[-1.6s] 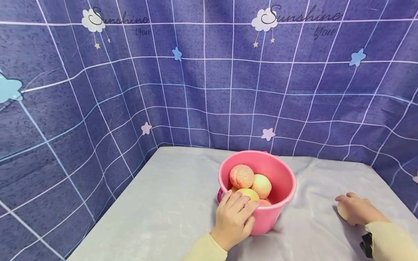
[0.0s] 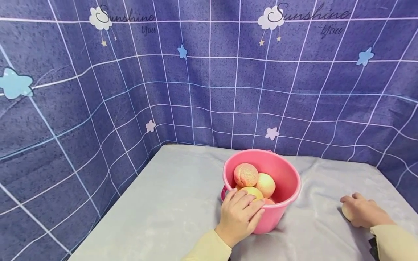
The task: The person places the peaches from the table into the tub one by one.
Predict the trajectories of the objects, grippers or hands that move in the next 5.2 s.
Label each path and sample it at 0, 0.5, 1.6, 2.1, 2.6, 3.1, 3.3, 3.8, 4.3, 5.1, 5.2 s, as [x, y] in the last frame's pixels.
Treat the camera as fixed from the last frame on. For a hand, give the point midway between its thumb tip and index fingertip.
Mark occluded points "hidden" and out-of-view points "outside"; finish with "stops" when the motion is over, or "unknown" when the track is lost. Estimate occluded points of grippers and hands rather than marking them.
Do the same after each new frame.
pink and yellow peach: [353, 211] [348, 204] [347, 198] [340, 187] [333, 173] [315, 167] [307, 167] [286, 165] [283, 166] [284, 185] [284, 185]
right hand: [344, 211] [336, 204] [340, 202] unknown

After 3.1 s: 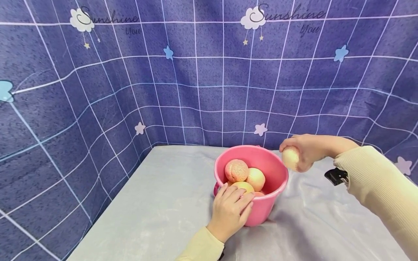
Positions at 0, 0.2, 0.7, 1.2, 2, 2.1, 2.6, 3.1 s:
pink and yellow peach: [294, 157] [286, 158] [265, 157] [262, 157] [263, 174] stops
right hand: [286, 162] [279, 162] [264, 162] [260, 163] [261, 165] [263, 169] [272, 189] unknown

